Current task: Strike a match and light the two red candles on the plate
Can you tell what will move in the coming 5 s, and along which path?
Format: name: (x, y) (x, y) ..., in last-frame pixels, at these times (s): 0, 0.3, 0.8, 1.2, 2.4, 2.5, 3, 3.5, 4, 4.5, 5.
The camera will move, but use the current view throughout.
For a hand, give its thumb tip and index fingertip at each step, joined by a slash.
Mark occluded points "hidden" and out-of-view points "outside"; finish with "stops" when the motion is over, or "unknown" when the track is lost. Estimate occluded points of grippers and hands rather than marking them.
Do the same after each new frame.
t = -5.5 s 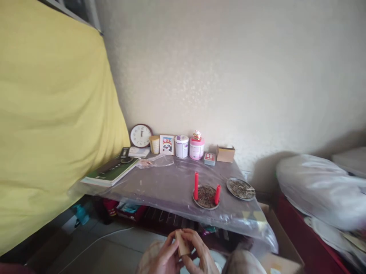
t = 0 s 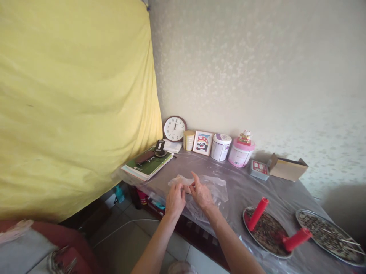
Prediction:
clear plastic bag: (200, 193) (201, 190) (198, 188) (202, 196) (209, 187) (210, 186) (205, 187) stops
small tan matchbox: hidden hidden hidden hidden hidden (196, 189) (209, 211) outside outside outside outside
left hand: (183, 190)/(185, 188) (179, 188)/(184, 188) (176, 188)/(181, 185) (180, 185)/(179, 176) (187, 186)/(186, 182) (188, 184)/(187, 182) (190, 206)/(191, 196) outside/(216, 273) outside outside outside
right hand: (192, 186)/(191, 175) (191, 179)/(189, 181) (193, 175)/(189, 175) (189, 190)/(187, 187) unknown

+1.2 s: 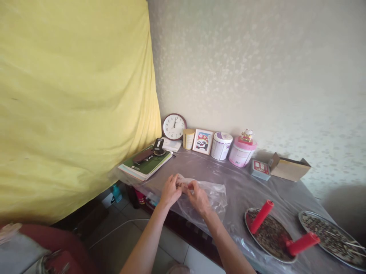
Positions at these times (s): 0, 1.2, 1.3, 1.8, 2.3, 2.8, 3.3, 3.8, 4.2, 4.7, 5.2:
clear plastic bag: (202, 196) (210, 187) (210, 186) (205, 188) stops
small tan matchbox: hidden hidden (196, 189) (210, 214) outside outside outside outside outside outside outside
left hand: (180, 185)/(178, 176) (187, 186)/(186, 182) (187, 184)/(187, 182) (191, 208)/(191, 197) outside outside outside outside outside outside outside

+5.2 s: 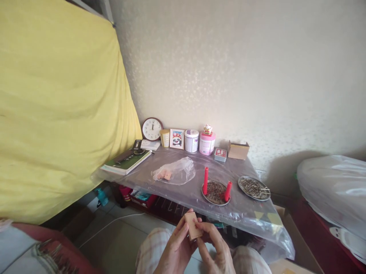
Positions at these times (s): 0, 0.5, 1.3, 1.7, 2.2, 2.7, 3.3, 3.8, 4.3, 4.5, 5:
small tan matchbox: (193, 225) (193, 226) (192, 247) (193, 251) (191, 249) (189, 250) (190, 263) (191, 252) (188, 243) (185, 236) (187, 233)
wooden matchstick: hidden hidden hidden hidden hidden hidden hidden hidden (210, 222) (208, 223) (201, 218)
left hand: (187, 222)/(192, 212) (187, 223)/(192, 211) (188, 236)/(197, 226) (188, 241)/(197, 231) (187, 239)/(195, 232) (186, 238)/(195, 237) (192, 248)/(201, 240) (191, 242)/(199, 230) (187, 234)/(191, 222) (185, 228)/(188, 216) (185, 227)/(187, 215)
right hand: (198, 238)/(196, 227) (196, 235)/(196, 227) (199, 228)/(198, 234) (198, 229)/(199, 237) (198, 227)/(198, 232) (199, 233)/(193, 237) (199, 245)/(196, 253) (201, 236)/(199, 234) (215, 218)/(218, 221) (213, 222)/(214, 221) (188, 251)/(196, 222)

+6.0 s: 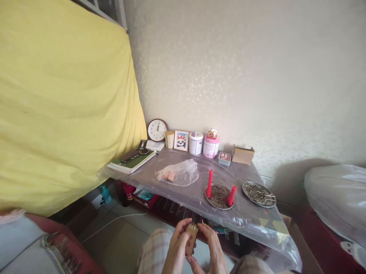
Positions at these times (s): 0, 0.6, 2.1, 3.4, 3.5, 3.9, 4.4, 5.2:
small tan matchbox: (191, 239) (193, 241) (195, 234) (195, 234) (197, 232) (197, 228) (198, 223) (199, 223)
wooden matchstick: (202, 221) hidden (214, 227) (206, 232) (206, 231) (204, 228) (207, 222) (206, 222)
left hand: (189, 230)/(192, 222) (190, 226)/(194, 232) (194, 236)/(196, 227) (196, 235)/(197, 227) (195, 235)/(197, 225) (191, 232)/(196, 222) (196, 223)/(198, 219) (197, 224)/(200, 220)
right hand: (191, 252)/(200, 227) (196, 250)/(202, 228) (221, 233)/(219, 228) (210, 238)/(206, 232) (211, 237)/(207, 232) (209, 235)/(205, 229) (214, 230)/(210, 227) (213, 231)/(208, 229)

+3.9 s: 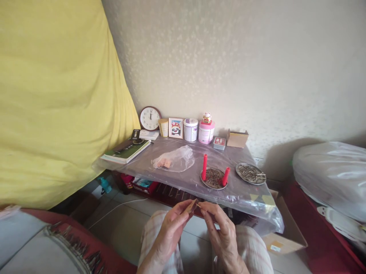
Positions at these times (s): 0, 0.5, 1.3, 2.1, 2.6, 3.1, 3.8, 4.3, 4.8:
small tan matchbox: (192, 207) (193, 203) (194, 203) (195, 200) (195, 200) (186, 198) (182, 204) (183, 207) (185, 213)
wooden matchstick: (199, 206) (202, 201) (200, 201) (210, 204) (212, 191) (213, 190) (219, 185) (218, 181) (217, 172)
left hand: (187, 211)/(192, 202) (191, 203)/(193, 200) (193, 204)/(196, 200) (193, 199)/(195, 197) (191, 199)/(194, 197) (182, 198)/(185, 196) (178, 204)/(180, 201) (179, 207)/(181, 204) (179, 212)/(183, 209)
right hand: (204, 212)/(199, 207) (208, 207)/(204, 206) (207, 209)/(203, 207) (214, 205)/(209, 203) (218, 194)/(217, 194) (219, 193)/(216, 194) (226, 187)/(224, 188) (226, 184)/(227, 185) (223, 175)/(224, 176)

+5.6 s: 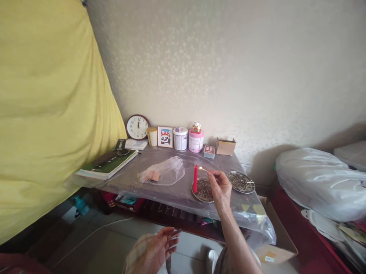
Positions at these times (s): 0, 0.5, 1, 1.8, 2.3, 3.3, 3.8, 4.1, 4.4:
wooden matchstick: (205, 170) (202, 167) (201, 166) (201, 166) (201, 166) (230, 175) (227, 180) stops
right hand: (209, 172)/(209, 174) (206, 169)/(205, 171) (205, 168)/(204, 171) (205, 168)/(204, 170) (205, 168)/(205, 170) (237, 179)/(237, 180) (233, 183)/(233, 184) stops

